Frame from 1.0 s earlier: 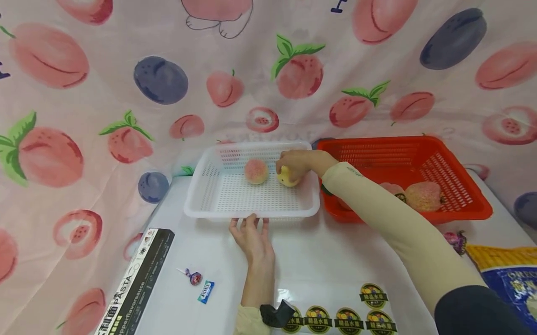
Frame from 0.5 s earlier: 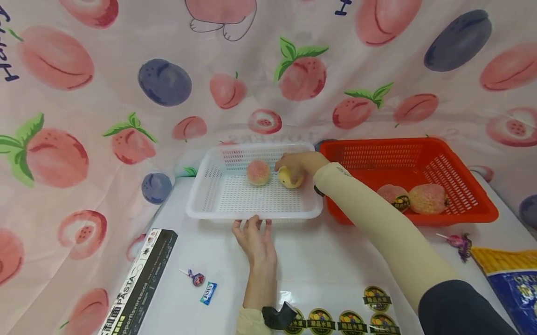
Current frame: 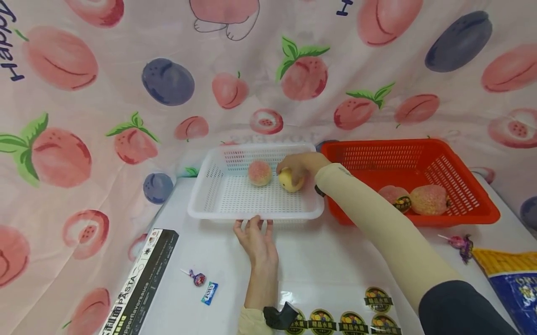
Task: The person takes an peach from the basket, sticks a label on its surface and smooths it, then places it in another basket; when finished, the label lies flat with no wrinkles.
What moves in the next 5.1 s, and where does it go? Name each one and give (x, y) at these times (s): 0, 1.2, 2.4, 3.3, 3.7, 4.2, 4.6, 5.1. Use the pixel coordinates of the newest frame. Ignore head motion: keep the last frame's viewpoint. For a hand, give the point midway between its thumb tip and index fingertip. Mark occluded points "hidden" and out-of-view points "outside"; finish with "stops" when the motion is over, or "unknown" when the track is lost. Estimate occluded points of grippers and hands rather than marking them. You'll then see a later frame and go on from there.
pink-yellow peach: (291, 179) (282, 188) (308, 203) (336, 254) (327, 254) (329, 251) stops
round black-and-gold label: (378, 299) (378, 299) (378, 299) (378, 299) (378, 299) (378, 299) (359, 296) (354, 293)
clear sticker backing sheet: (337, 305) (337, 305) (337, 305) (337, 305) (337, 305) (331, 303) (318, 302) (314, 301)
left hand: (252, 213) (253, 213) (253, 212) (301, 243) (311, 272) (306, 282) (298, 283) (339, 295)
right hand: (286, 180) (280, 190) (312, 204) (334, 256) (319, 257) (340, 247) (358, 286) (350, 291)

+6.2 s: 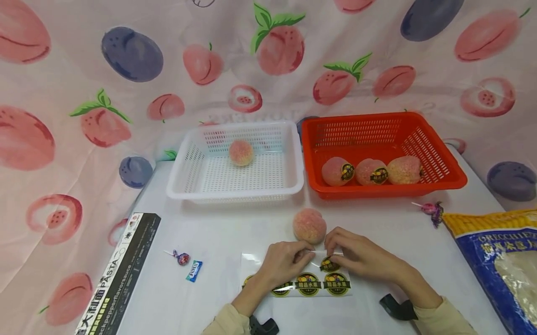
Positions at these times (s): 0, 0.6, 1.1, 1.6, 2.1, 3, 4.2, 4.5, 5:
round black-and-gold label: (331, 264) (328, 260) (323, 244) (310, 231) (310, 231) (310, 234) (296, 234) (299, 237) (304, 240)
left hand: (315, 254) (314, 252) (314, 247) (301, 233) (312, 221) (313, 229) (309, 228) (310, 232) (304, 233)
right hand: (331, 258) (335, 258) (326, 239) (315, 220) (315, 222) (316, 232) (345, 206) (390, 196) (404, 187)

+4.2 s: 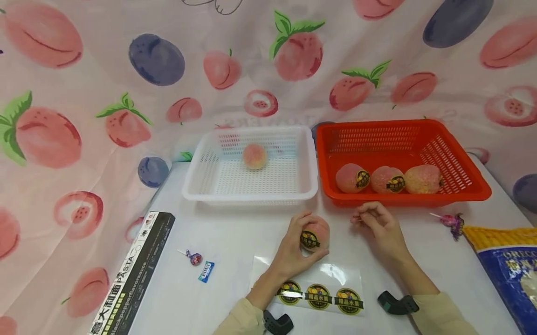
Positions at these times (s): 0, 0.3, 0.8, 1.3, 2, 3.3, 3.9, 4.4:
pink-yellow peach: (314, 234) (316, 236) (316, 236) (320, 235) (322, 169) (342, 141) (347, 147) (349, 147)
round black-and-gold label: (310, 240) (313, 243) (317, 246) (322, 242) (323, 171) (346, 139) (353, 146) (354, 146)
left hand: (322, 234) (323, 238) (317, 239) (326, 239) (329, 173) (351, 143) (357, 150) (358, 150)
right hand: (360, 213) (407, 205) (422, 196) stops

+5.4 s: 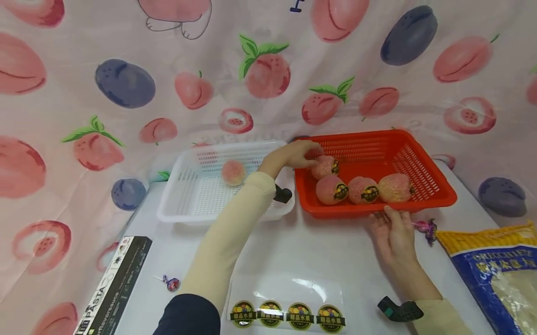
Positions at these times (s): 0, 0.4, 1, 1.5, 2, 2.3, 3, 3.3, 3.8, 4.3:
pink-yellow peach: (233, 172) (233, 172) (233, 172) (233, 172) (233, 172) (233, 172) (232, 174) (232, 174) (238, 178) (265, 199)
left hand: (320, 159) (299, 173) (247, 209) (216, 222) (221, 215) stops
right hand: (390, 201) (391, 203) (386, 226) (330, 201) (265, 173) (244, 172) (226, 178) (226, 177) (233, 181) (260, 206)

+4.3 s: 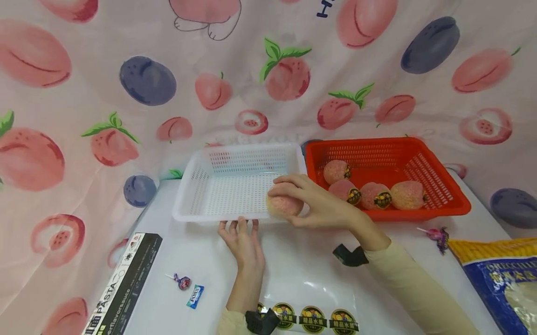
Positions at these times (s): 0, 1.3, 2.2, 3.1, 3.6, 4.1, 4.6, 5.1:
pink-yellow peach: (284, 202) (317, 253) stops
round black-and-gold label: (259, 312) (259, 312) (259, 312) (259, 312) (259, 312) (305, 305) stops
clear sticker backing sheet: (301, 304) (300, 302) (333, 296) (345, 298) stops
left hand: (235, 215) (270, 299) (294, 291) (289, 291) (296, 287) (293, 291) (299, 286) (298, 286)
right hand: (280, 209) (318, 255) (321, 314) (326, 310) (310, 305) (314, 300) (312, 300) (313, 308)

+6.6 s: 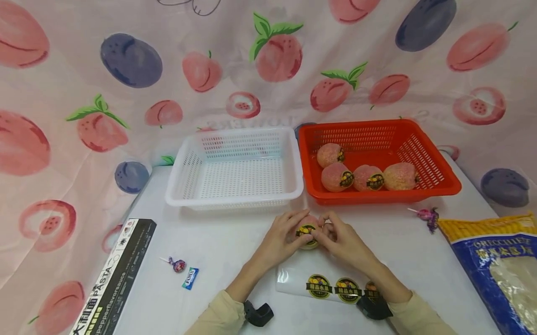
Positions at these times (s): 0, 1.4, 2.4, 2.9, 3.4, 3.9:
pink-yellow peach: (308, 232) (308, 237) (299, 234) (297, 235) (305, 224) (317, 173)
round black-and-gold label: (307, 231) (310, 244) (305, 237) (303, 239) (309, 224) (321, 169)
left hand: (313, 224) (318, 235) (296, 232) (299, 235) (312, 228) (323, 174)
right hand: (317, 231) (326, 246) (358, 217) (397, 202) (404, 191) (401, 192)

